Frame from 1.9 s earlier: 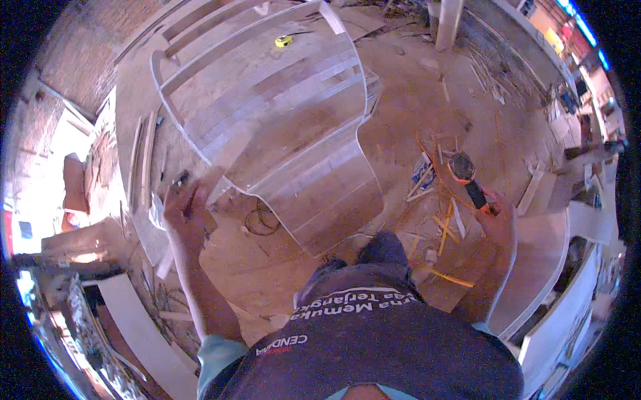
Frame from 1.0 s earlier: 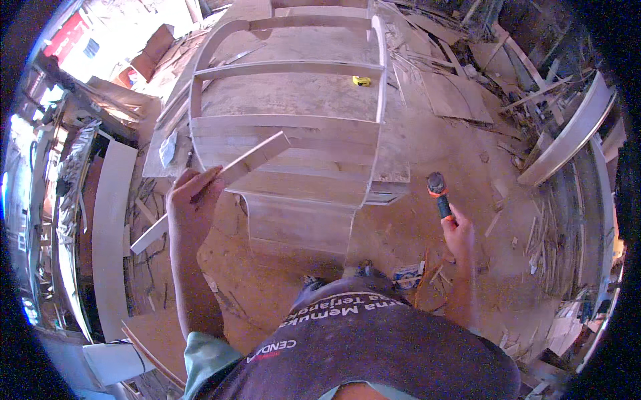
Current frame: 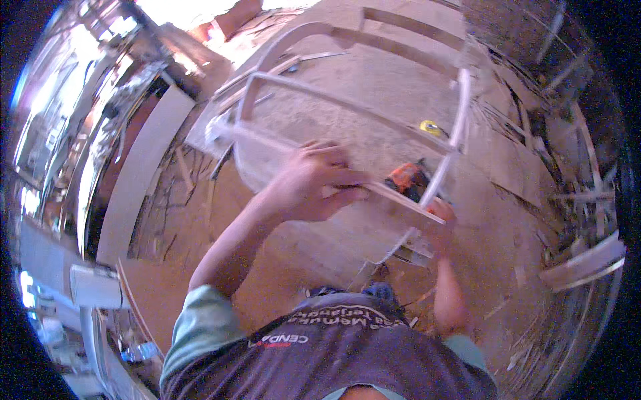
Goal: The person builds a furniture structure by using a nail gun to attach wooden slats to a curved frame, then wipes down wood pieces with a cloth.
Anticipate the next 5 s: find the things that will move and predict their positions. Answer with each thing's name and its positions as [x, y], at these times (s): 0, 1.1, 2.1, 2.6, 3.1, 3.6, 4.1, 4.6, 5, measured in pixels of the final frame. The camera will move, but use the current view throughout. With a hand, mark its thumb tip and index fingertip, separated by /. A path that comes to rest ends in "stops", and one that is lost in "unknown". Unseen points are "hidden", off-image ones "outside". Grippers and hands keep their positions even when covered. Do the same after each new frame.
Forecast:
thin wooden slat: [335, 177] [338, 162] [346, 156] stops
left hand: [356, 195]/[364, 181] [372, 169]/[378, 159] [360, 167]/[365, 155] [399, 196]/[398, 180] stops
right hand: [426, 215]/[431, 199] [441, 249]/[448, 244] [418, 202]/[432, 174] [417, 210]/[434, 176] [434, 237]/[436, 229] [438, 216]/[442, 208] [421, 203]/[430, 194] stops

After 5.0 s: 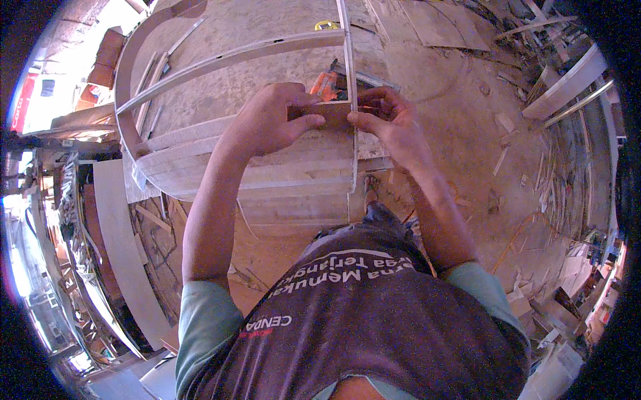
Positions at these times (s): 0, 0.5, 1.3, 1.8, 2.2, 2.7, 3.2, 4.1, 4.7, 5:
orange pneumatic nail gun: [335, 85] [335, 85] [335, 85] [335, 85] [335, 85] [334, 89] [342, 86] [408, 133] stops
left hand: [318, 122]/[315, 108] [315, 123]/[320, 108] [313, 124]/[313, 110] [311, 123]/[307, 109] [312, 124]/[309, 110] [312, 124]/[310, 107] [311, 125]/[310, 109] [307, 123]/[304, 108] stops
right hand: [350, 118]/[357, 102] [350, 119]/[356, 104] [347, 113]/[353, 104] [347, 119]/[352, 106] [346, 117]/[352, 106] [360, 113]/[365, 102] [358, 106]/[363, 88] [414, 138]/[407, 137] [408, 139]/[401, 138] [408, 137]/[398, 144]

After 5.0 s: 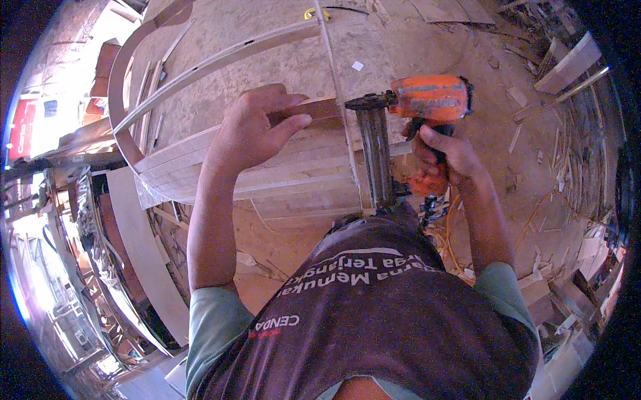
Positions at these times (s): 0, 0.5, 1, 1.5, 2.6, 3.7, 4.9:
orange pneumatic nail gun: [415, 123] [415, 120] [407, 35] [375, 25] [382, 17] [343, 29] [309, 22]
thin wooden slat: [226, 132] [225, 132] [234, 126] [239, 128] [228, 127] [245, 126] [243, 129]
left hand: [304, 120]/[299, 105] [302, 123]/[300, 102] [253, 132]/[242, 118] [256, 133]/[245, 120] [233, 136]/[225, 115] [254, 138]/[231, 112] [212, 149]/[208, 125]
right hand: [418, 127]/[408, 133] [423, 123]/[417, 123] [404, 35]/[422, 42] [357, 25]/[386, 21] [369, 3]/[393, 6] [318, 28]/[365, 22] [269, 17]/[336, 18]

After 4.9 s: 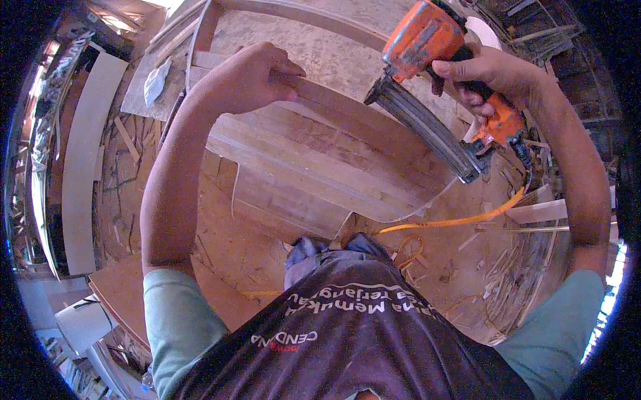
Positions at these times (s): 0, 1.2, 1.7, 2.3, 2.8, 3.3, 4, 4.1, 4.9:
orange pneumatic nail gun: [437, 82] [442, 88] [469, 252] [435, 270] [421, 303] [332, 328] [309, 295] [309, 289] [403, 137]
thin wooden slat: [325, 98] [324, 98] [319, 83] [319, 83] [319, 83] [319, 83] [308, 94] [307, 94] [291, 89]
left hand: [290, 94]/[296, 75] [287, 99]/[299, 72] [168, 148]/[161, 140] [203, 260]/[201, 259] [177, 188]/[176, 185] [174, 77]/[178, 71] [263, 83]/[270, 80] [263, 85]/[271, 83] [252, 93]/[261, 88]
right hand: [433, 68]/[446, 90] [439, 73]/[445, 89] [476, 251]/[473, 252] [432, 270]/[432, 274] [422, 300]/[423, 300] [336, 331]/[341, 327] [311, 296]/[321, 295] [303, 289]/[317, 288] [386, 120]/[426, 149]

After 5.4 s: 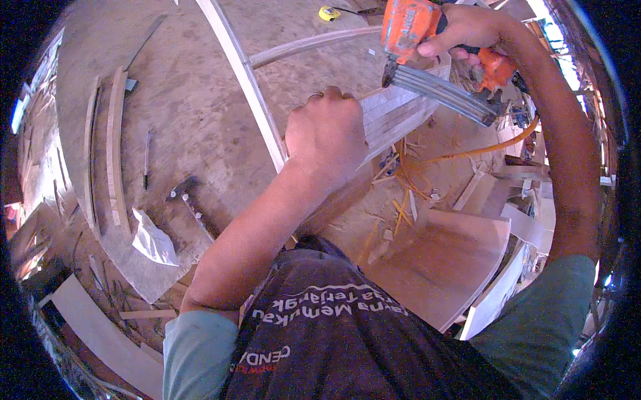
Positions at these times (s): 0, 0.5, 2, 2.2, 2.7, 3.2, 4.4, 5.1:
orange pneumatic nail gun: [431, 55] [423, 55] [397, 60] [395, 59] [438, 73] [426, 208] [360, 286] [249, 231]
thin wooden slat: [373, 99] [374, 100] [357, 108] [354, 108] [366, 111] [366, 111] [380, 96] [373, 100]
left hand: [347, 135]/[341, 118] [347, 131]/[344, 116] [298, 138]/[299, 136] [298, 139]/[300, 135] [270, 133]/[278, 123] [279, 131]/[281, 124] [325, 97]/[311, 80] [337, 121]/[342, 120]
right hand: [425, 54]/[443, 56] [424, 56]/[431, 56] [395, 59]/[429, 52] [392, 61]/[425, 52] [431, 81]/[434, 69] [421, 209]/[428, 194] [364, 295]/[363, 279] [230, 271]/[265, 226]

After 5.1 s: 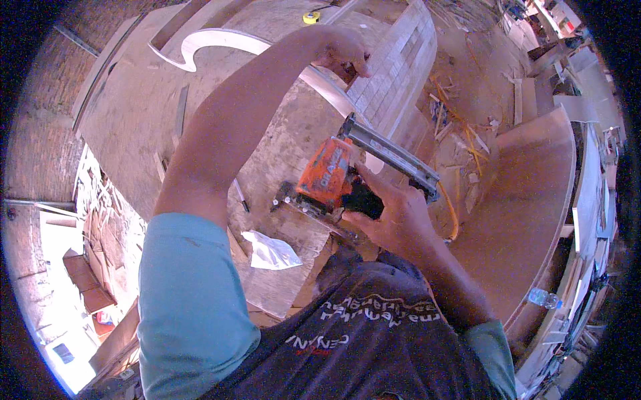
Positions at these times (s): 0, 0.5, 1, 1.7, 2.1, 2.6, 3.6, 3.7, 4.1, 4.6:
orange pneumatic nail gun: [353, 175] [341, 166] [350, 145] [336, 172] [341, 178] [332, 160] [332, 160] [331, 161] [335, 164] [336, 163]
left hand: [371, 76]/[375, 76] [374, 76]/[375, 75] [373, 75]/[375, 74] [370, 74]/[370, 73] [365, 96]/[355, 84] [360, 99]/[347, 86] [362, 75]/[357, 71] [361, 73]/[357, 70] [364, 66]/[365, 64] [364, 65]/[365, 60]
right hand: [351, 217]/[363, 165] [336, 211]/[351, 160] [355, 187]/[365, 140] [336, 216]/[348, 162] [343, 224]/[354, 172] [327, 204]/[346, 154] [322, 197]/[342, 153] [322, 198]/[341, 155] [326, 199]/[345, 157] [329, 200]/[345, 156]

